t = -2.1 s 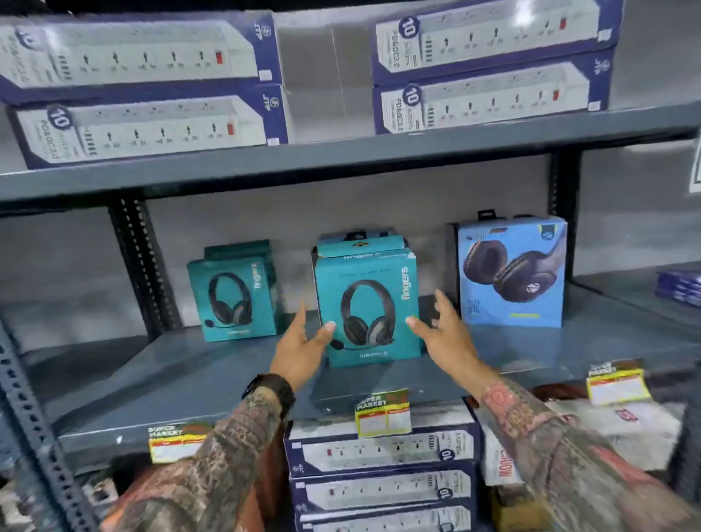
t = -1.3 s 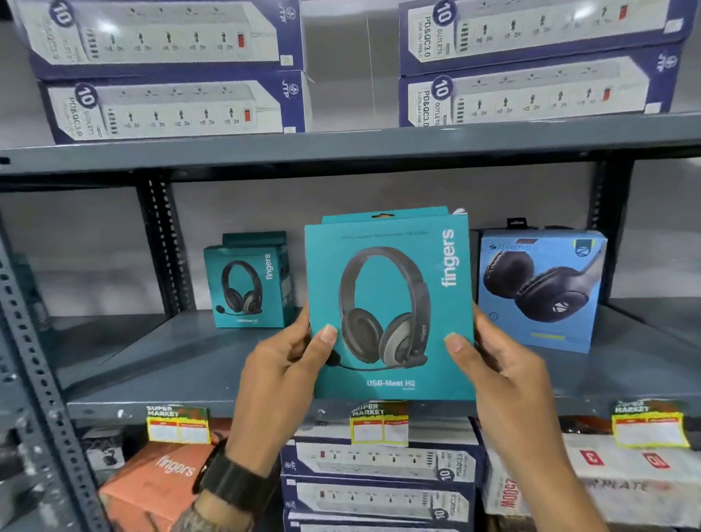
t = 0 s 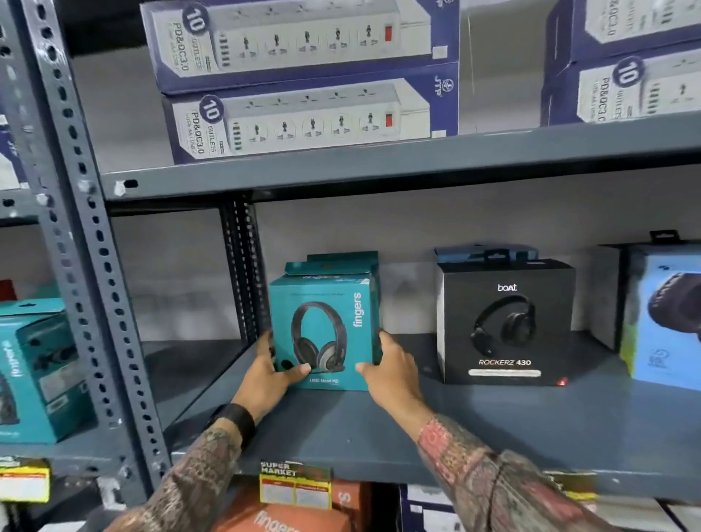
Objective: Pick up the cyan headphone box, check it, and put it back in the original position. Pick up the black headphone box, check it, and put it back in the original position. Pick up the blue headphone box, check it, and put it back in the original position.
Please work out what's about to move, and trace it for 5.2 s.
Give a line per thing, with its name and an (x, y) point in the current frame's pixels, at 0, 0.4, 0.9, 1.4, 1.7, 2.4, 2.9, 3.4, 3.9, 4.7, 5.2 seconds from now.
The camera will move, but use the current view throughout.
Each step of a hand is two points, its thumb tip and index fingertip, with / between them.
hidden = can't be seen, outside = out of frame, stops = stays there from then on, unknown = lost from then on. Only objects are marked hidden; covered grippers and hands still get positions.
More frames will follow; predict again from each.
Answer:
cyan Fingers headphone box: (324, 331) (284, 281) stops
black boAt headphone box: (506, 322) (506, 322) (498, 323) (586, 339) (650, 352) (388, 356) (367, 363) stops
blue Zebronics headphone box: (668, 318) (668, 318) (668, 318) (668, 318) (668, 318) (668, 318) (668, 318) (668, 318) (684, 320) outside (600, 331)
left hand: (308, 372)/(279, 333) (373, 342)/(374, 318) (461, 355)/(443, 325) (524, 368)/(489, 319) (592, 399)/(510, 332) (350, 410)/(330, 351) (325, 420)/(293, 385) (653, 361)/(666, 340) (670, 349)/(648, 318) outside (569, 361)/(564, 334)
right hand: (360, 364)/(367, 332) (503, 338)/(508, 303) (547, 348)/(553, 317) (693, 376)/outside outside (464, 378)/(463, 339) (468, 385)/(471, 344) outside outside outside outside/(696, 331)

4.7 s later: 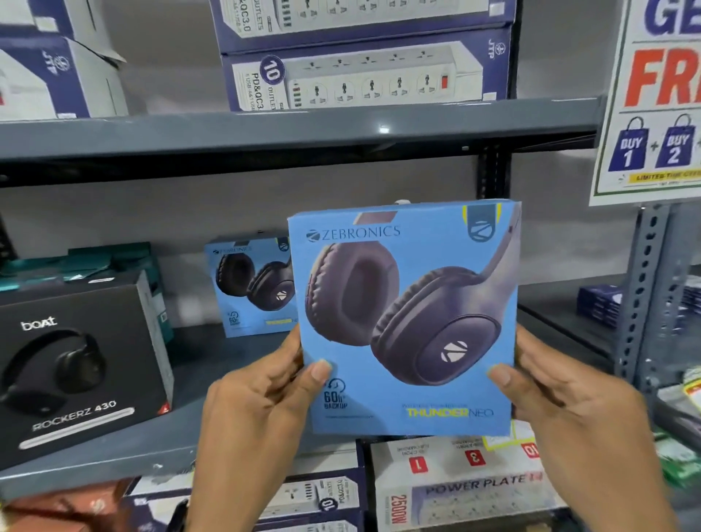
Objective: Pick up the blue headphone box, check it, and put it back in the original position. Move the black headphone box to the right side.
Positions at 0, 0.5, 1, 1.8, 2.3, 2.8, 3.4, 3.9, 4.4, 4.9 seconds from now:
black boAt headphone box: (71, 367) (71, 367) (71, 367) (71, 367) (71, 367) (261, 308) (424, 291) (419, 288) (418, 285) (451, 306)
blue Zebronics headphone box: (405, 320) (281, 310) (256, 304) stops
black boAt headphone box: (412, 270) (412, 270) (412, 270) (412, 270) (412, 270) (412, 270) (412, 270) (412, 270) (403, 227) (421, 236)
left hand: (329, 367)/(307, 319) (233, 341)/(238, 317) (231, 327)/(218, 308) outside outside (190, 352)/(174, 308) (394, 314)/(388, 285) (363, 263)/(392, 272) (366, 264)/(386, 278) (380, 285)/(374, 303)
right hand: (492, 371)/(504, 311) (343, 337)/(336, 304) (302, 331)/(301, 315) (145, 362)/(154, 323) (137, 386)/(139, 326) (320, 339)/(327, 280) (469, 314)/(481, 275) (483, 247)/(463, 272) (476, 266)/(459, 282) (502, 293)/(488, 294)

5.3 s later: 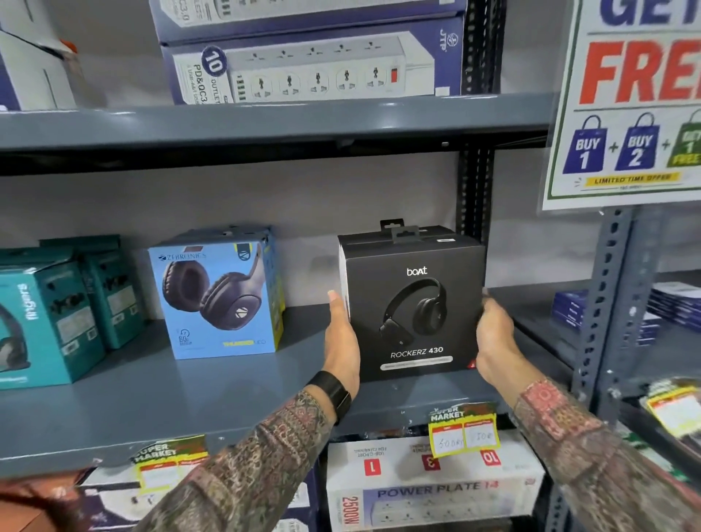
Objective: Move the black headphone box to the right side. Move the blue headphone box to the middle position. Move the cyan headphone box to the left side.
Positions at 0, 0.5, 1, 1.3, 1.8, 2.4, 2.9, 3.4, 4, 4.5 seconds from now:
cyan Fingers headphone box: (33, 321) (33, 321) (33, 321) (33, 321) (33, 321) (33, 321) (33, 321) (59, 323) (58, 325) (30, 351)
blue Zebronics headphone box: (215, 299) (215, 299) (214, 298) (213, 295) (194, 324) (185, 338) (178, 336) stops
cyan Fingers headphone box: (107, 294) (107, 294) (107, 294) (107, 294) (107, 294) (107, 294) (107, 294) (71, 245) (61, 246) (31, 253)
black boAt headphone box: (394, 234) (363, 285) stops
blue Zebronics headphone box: (250, 233) (250, 233) (244, 232) (243, 232) (229, 240) (215, 246) (156, 302) stops
left hand: (332, 278)/(348, 297) (190, 312)/(195, 305) (198, 306)/(202, 295) (194, 305)/(202, 296) (165, 340)/(174, 333) (150, 349)/(157, 331) outside/(9, 337) outside/(10, 319) outside/(5, 337) outside
right hand: (481, 289)/(459, 295) (283, 348)/(284, 340) (215, 300)/(268, 274) (223, 308)/(241, 280) (212, 340)/(231, 311) (212, 355)/(227, 327) (47, 437)/(71, 414) (1, 344)/(105, 295) (17, 347)/(53, 326) outside/(10, 349)

